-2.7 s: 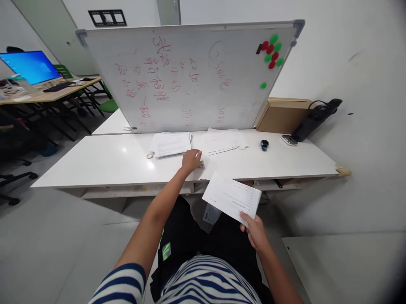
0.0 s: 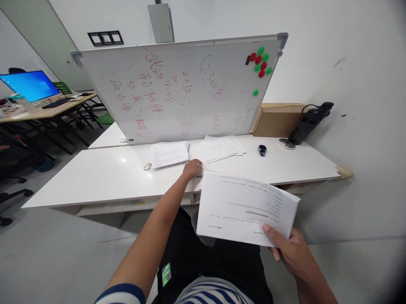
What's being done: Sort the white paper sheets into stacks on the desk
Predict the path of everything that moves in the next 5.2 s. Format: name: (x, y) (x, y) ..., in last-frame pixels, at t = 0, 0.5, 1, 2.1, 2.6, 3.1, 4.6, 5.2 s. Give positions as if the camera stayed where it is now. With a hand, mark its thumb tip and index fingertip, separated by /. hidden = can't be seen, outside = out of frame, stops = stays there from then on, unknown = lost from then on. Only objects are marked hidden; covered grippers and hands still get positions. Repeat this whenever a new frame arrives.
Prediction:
white printed paper packet: (244, 209) (242, 215) (244, 208) (220, 146) stops
white printed paper sheets: hidden hidden hidden hidden hidden hidden (171, 145) (214, 207)
left hand: (201, 165)/(202, 165) (201, 165)/(202, 165) (201, 165)/(202, 165) (203, 168)/(202, 166) (203, 167)/(202, 166) (203, 163)/(203, 166) (166, 150)/(166, 153) (212, 223)/(220, 215)
right hand: (262, 226)/(266, 237) (257, 227)/(261, 239) (257, 222)/(257, 223) (230, 149)/(230, 148) (221, 165)/(227, 156) (217, 171)/(220, 164) (217, 171)/(220, 165) (226, 218)/(224, 213)

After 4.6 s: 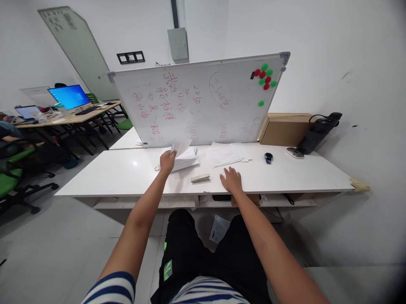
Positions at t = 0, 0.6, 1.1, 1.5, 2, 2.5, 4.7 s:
white printed paper sheets: (181, 148) (216, 207) (241, 214) (239, 212) (243, 216) (239, 206) (216, 217)
left hand: (176, 151)/(176, 155) (214, 222)/(222, 215) (177, 170)/(179, 167) (175, 164)/(174, 166) (176, 154)/(173, 156) (179, 156)/(174, 160) (194, 208)/(195, 208)
right hand: (222, 175)/(225, 169) (227, 217)/(226, 213) (250, 226)/(251, 223) (249, 225)/(250, 222) (252, 228)/(252, 224) (245, 220)/(246, 219) (246, 213)/(240, 206)

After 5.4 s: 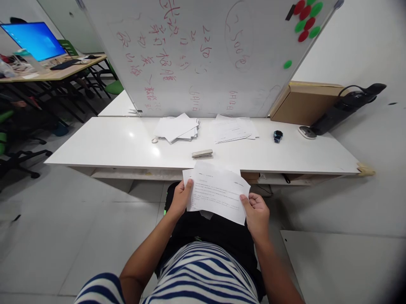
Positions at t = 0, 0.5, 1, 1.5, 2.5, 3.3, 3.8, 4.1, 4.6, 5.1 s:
white printed paper sheets: (217, 192) (225, 192) (219, 190) (221, 191) (194, 145) (201, 166) (235, 189) (230, 175) stops
left hand: (192, 181)/(195, 180) (196, 184)/(197, 186) (194, 183)/(194, 184) (197, 185)/(200, 184) (174, 152)/(172, 146) (192, 166)/(191, 165) (207, 146)/(206, 144) (207, 145)/(205, 142) (208, 149)/(208, 145) (208, 150)/(211, 149)
right hand: (242, 195)/(245, 195) (251, 195)/(248, 198) (244, 195)/(242, 188) (241, 194)/(240, 187) (214, 153)/(217, 147) (215, 172)/(214, 168) (244, 200)/(243, 198) (239, 185)/(238, 184) stops

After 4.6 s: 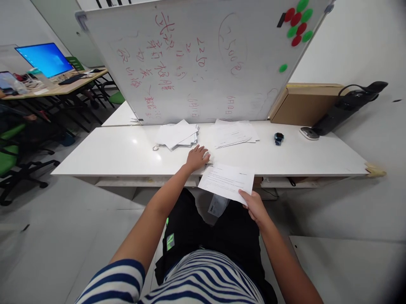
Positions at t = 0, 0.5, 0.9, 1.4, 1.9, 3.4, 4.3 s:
white printed paper sheets: (227, 182) (228, 181) (228, 182) (236, 192) (231, 195) (231, 132) (237, 133)
left hand: (208, 155)/(208, 151) (208, 156)/(211, 155) (206, 154)/(209, 153) (206, 154)/(208, 156) (206, 154)/(207, 157) (207, 152)/(204, 158) (197, 143)/(195, 145)
right hand: (238, 190)/(237, 190) (240, 189)/(238, 189) (239, 190)/(238, 191) (250, 199)/(247, 196) (247, 202)/(243, 198) (240, 136)/(255, 124) (235, 151)/(249, 143)

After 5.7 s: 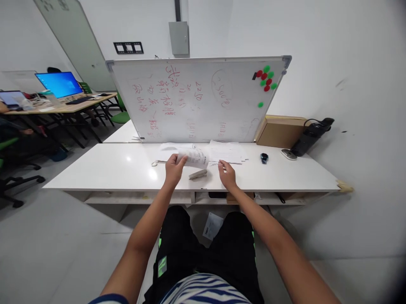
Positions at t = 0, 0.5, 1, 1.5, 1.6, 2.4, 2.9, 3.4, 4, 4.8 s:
white blank-backed paper sheets: (192, 157) (219, 171) (218, 183) (220, 184) (224, 178) (230, 180) (235, 181) (236, 180) (234, 197) (229, 204)
left hand: (187, 156)/(185, 159) (221, 178)/(223, 183) (227, 186)/(228, 187) (224, 184)/(224, 185) (223, 184)/(223, 184) (225, 195)/(226, 190) (226, 194)/(225, 189) (224, 191)/(226, 191) (214, 195)/(222, 198) (214, 201)/(212, 209)
right hand: (222, 164)/(221, 160) (228, 181)/(223, 171) (233, 191)/(228, 190) (233, 192)/(232, 197) (237, 190)/(236, 196) (232, 198)/(232, 196) (233, 197)/(230, 197) (238, 191)/(234, 192) (235, 207)/(234, 207) (242, 199)/(240, 199)

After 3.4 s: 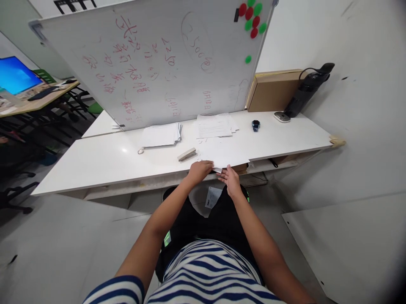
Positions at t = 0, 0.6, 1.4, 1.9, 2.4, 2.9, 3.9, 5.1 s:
white blank-backed paper sheets: (223, 155) (223, 172) (218, 179) (200, 146) (214, 156) (229, 173) (218, 166) (220, 160)
left hand: (213, 168)/(215, 167) (203, 174)/(212, 174) (203, 179)/(203, 187) (190, 155)/(191, 151) (197, 166)/(199, 159) (213, 182)/(219, 172) (189, 147)/(190, 152) (197, 149)/(193, 144)
right hand: (227, 165)/(223, 167) (225, 181)/(225, 181) (231, 172)/(230, 172) (214, 151)/(214, 149) (214, 159)/(215, 157) unknown

